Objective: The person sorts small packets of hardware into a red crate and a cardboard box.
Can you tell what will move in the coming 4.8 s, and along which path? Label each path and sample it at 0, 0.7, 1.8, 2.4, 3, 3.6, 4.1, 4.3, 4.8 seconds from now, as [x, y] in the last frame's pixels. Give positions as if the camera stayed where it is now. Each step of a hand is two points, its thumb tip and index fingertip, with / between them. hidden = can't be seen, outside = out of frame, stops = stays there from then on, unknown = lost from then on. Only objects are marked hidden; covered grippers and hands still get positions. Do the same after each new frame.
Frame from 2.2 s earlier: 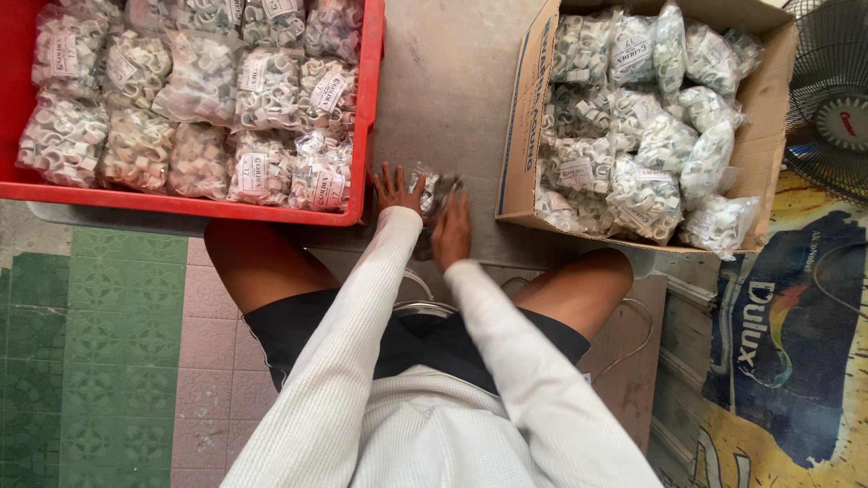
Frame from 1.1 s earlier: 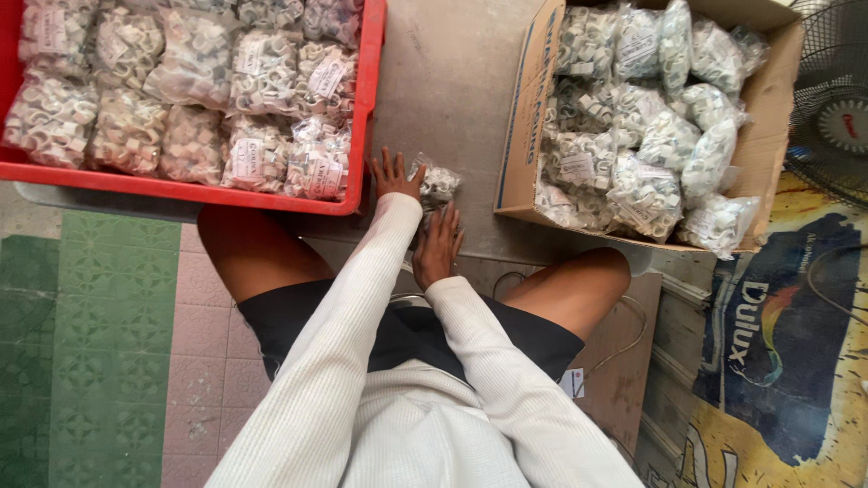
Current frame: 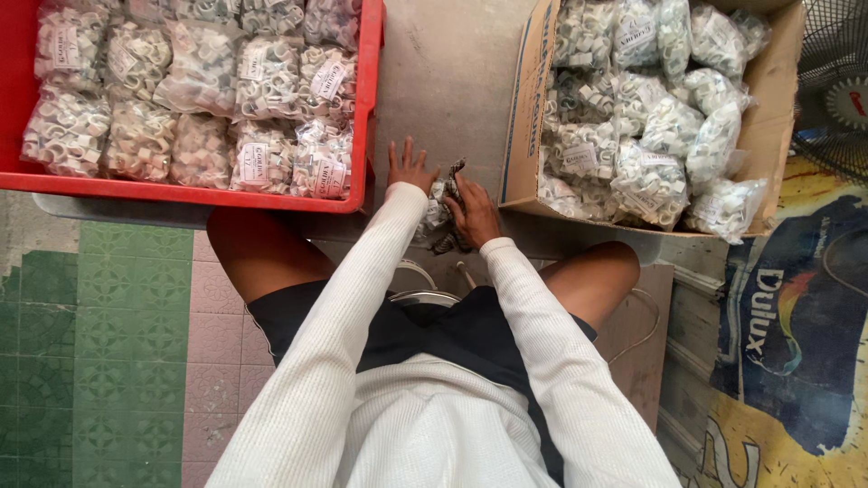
dark checkered cloth rag: [453, 206] [445, 211] [450, 212] [438, 202] [436, 201] [434, 211] [435, 205] [431, 212] [440, 215]
clear packet of white clips: [433, 210] [425, 205] [425, 203] [419, 196] [421, 197] [423, 199] [420, 198] [423, 200] [421, 213]
left hand: [431, 182]/[438, 168] [423, 190]/[426, 181] [415, 183]/[424, 176] [417, 185]/[420, 180] [419, 183]/[417, 173] [413, 184]/[411, 175] [416, 183]/[414, 171] [414, 183]/[412, 168] [426, 194]/[435, 180]
right hand: [445, 200]/[453, 174] [440, 214]/[442, 187] [459, 212]/[457, 187] [437, 233]/[424, 207] [423, 224]/[434, 194] [429, 245]/[416, 218] [432, 237]/[422, 206] [434, 234]/[424, 206] [436, 229]/[442, 206]

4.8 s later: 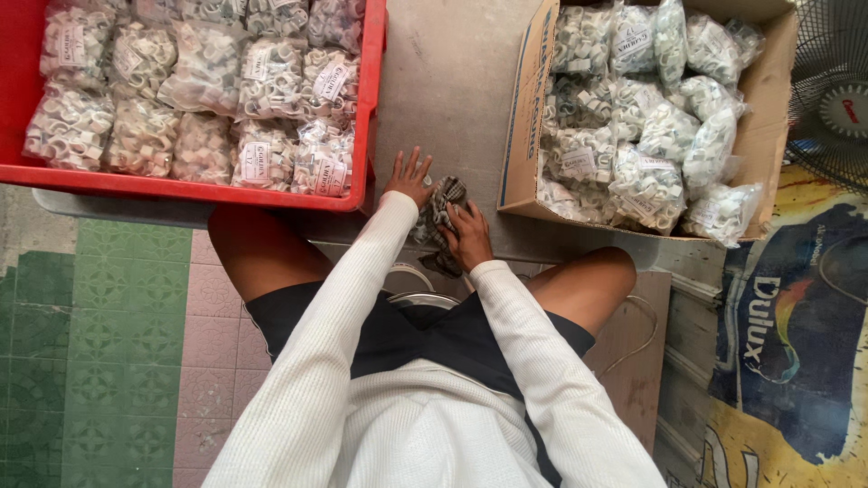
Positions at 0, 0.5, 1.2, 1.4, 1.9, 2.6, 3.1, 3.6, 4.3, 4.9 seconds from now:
dark checkered cloth rag: [443, 214] [464, 214] [431, 205] [440, 209] [456, 206] [443, 205] [448, 211] [451, 238] [452, 235] [451, 212]
clear packet of white clips: [425, 213] [427, 199] [417, 193] [421, 197] [425, 199] [421, 200] [423, 199] [429, 194] [429, 193] [426, 201]
left hand: [429, 195]/[439, 181] [423, 202]/[421, 173] [415, 189]/[427, 175] [411, 192]/[425, 178] [416, 193]/[434, 177] [414, 193]/[428, 176] [416, 192]/[432, 175] stops
right hand: [439, 229]/[446, 205] [477, 196]/[480, 172] [436, 231]/[422, 206] [444, 225]/[437, 203] [460, 204]/[465, 176] [450, 215]/[444, 187] [449, 210]/[451, 183] [427, 237]/[415, 216] [425, 238]/[416, 217] [456, 200]/[459, 180]

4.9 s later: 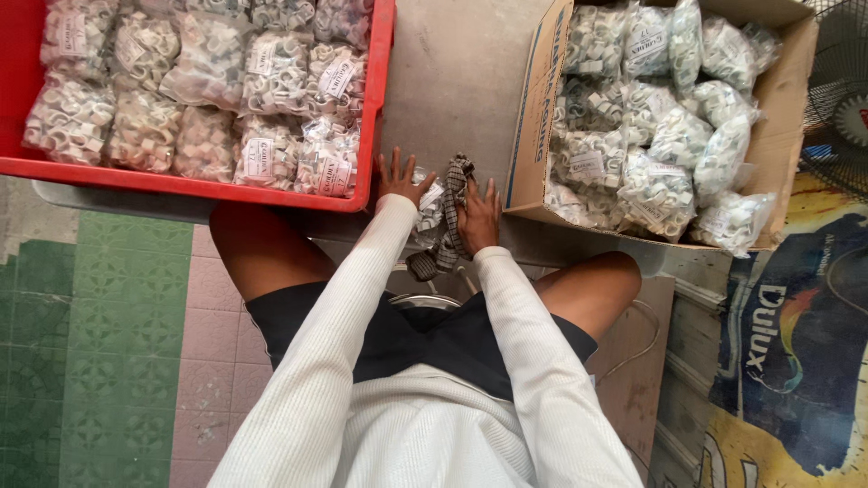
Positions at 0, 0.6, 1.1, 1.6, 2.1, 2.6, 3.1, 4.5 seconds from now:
dark checkered cloth rag: [453, 217] [463, 224] [452, 220] [443, 204] [440, 209] [439, 206] [437, 209] [455, 205]
right hand: [458, 205]/[462, 185] [470, 202]/[470, 189] [440, 229]/[442, 200] [431, 229]/[430, 196] [427, 238]/[415, 208] [435, 229]/[432, 200] [439, 218]/[436, 189] [453, 200]/[455, 173]

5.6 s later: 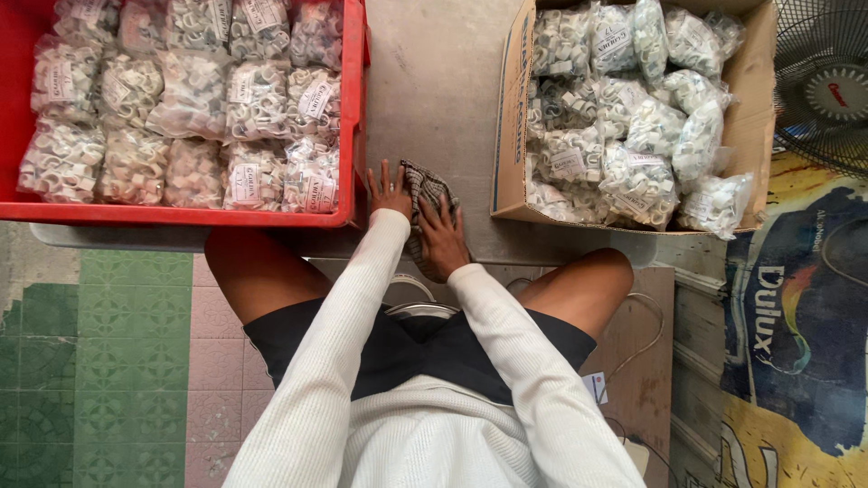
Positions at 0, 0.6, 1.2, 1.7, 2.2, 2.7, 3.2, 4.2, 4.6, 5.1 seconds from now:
dark checkered cloth rag: [429, 211] [431, 212] [438, 220] [431, 210] [430, 213] [440, 213] [439, 221] [447, 199] [452, 223] [445, 215]
left hand: [405, 205]/[403, 197] [407, 203]/[412, 189] [408, 199]/[412, 190] [403, 204]/[406, 194] [407, 200]/[413, 187] [410, 199]/[417, 189] [409, 196]/[414, 186] [425, 213]/[432, 197] [407, 201]/[406, 182] [406, 203]/[415, 188]
right hand: [421, 233]/[414, 211] [423, 235]/[422, 213] [435, 221]/[435, 205] [423, 242]/[418, 218] [430, 224]/[429, 204] [441, 208]/[448, 185] [450, 196]/[447, 189] [437, 238]/[447, 188] [451, 219]/[456, 202] [441, 200]/[456, 188]

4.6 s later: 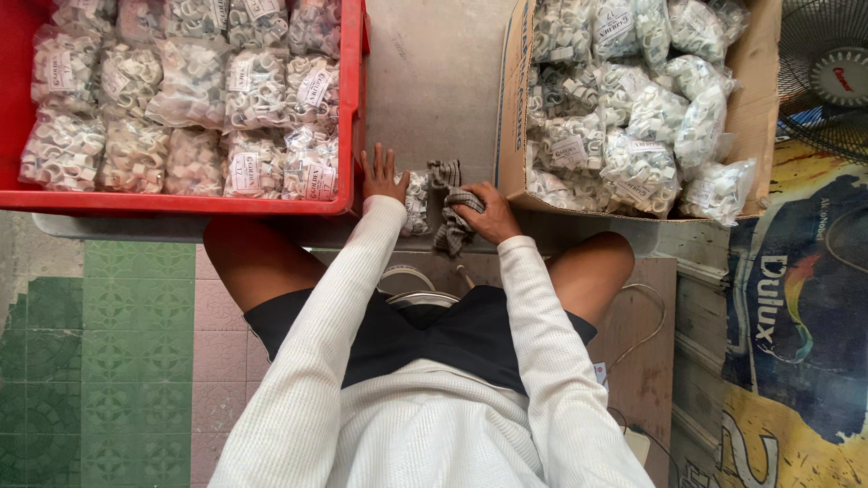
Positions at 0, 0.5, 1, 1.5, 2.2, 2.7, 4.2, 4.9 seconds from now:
dark checkered cloth rag: [454, 210] [447, 203] [435, 215] [443, 209] [431, 231] [435, 216] [425, 241] [446, 229]
left hand: [409, 190]/[408, 171] [409, 192]/[417, 177] [410, 191]/[417, 178] [409, 192]/[418, 178] [407, 191]/[415, 176] [406, 191]/[415, 176] [413, 186]/[416, 175] [422, 205]/[415, 179]
right hand: [453, 206]/[458, 189] [444, 188]/[458, 176] [431, 205]/[433, 187] [445, 190]/[450, 177] [437, 224]/[430, 207] [447, 190]/[460, 167] [426, 248]/[408, 230] [453, 227]/[446, 208]

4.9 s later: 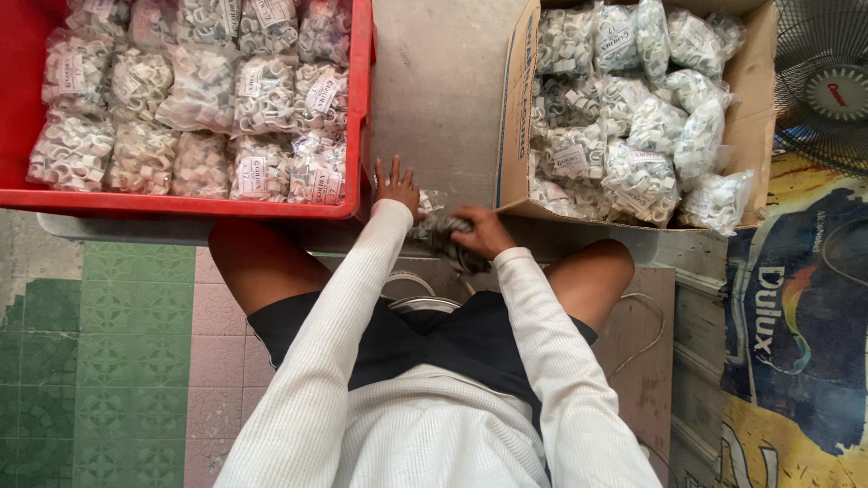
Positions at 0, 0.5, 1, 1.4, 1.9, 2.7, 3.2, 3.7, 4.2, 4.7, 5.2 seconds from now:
dark checkered cloth rag: [448, 236] [438, 226] [438, 232] [439, 232] [455, 218] [443, 212] [442, 218] [427, 232] [442, 214] [432, 229] [430, 229]
left hand: [423, 211]/[417, 186] [412, 202]/[420, 192] stops
right hand: [454, 234]/[448, 215] [431, 248]/[417, 236] [448, 247]/[426, 218] [440, 245]/[425, 215] [452, 222]/[449, 192] [442, 221]/[443, 193] [443, 233]/[437, 201] [430, 258]/[418, 230] [447, 229]/[448, 194] [439, 230]/[443, 199] [429, 251]/[428, 220]

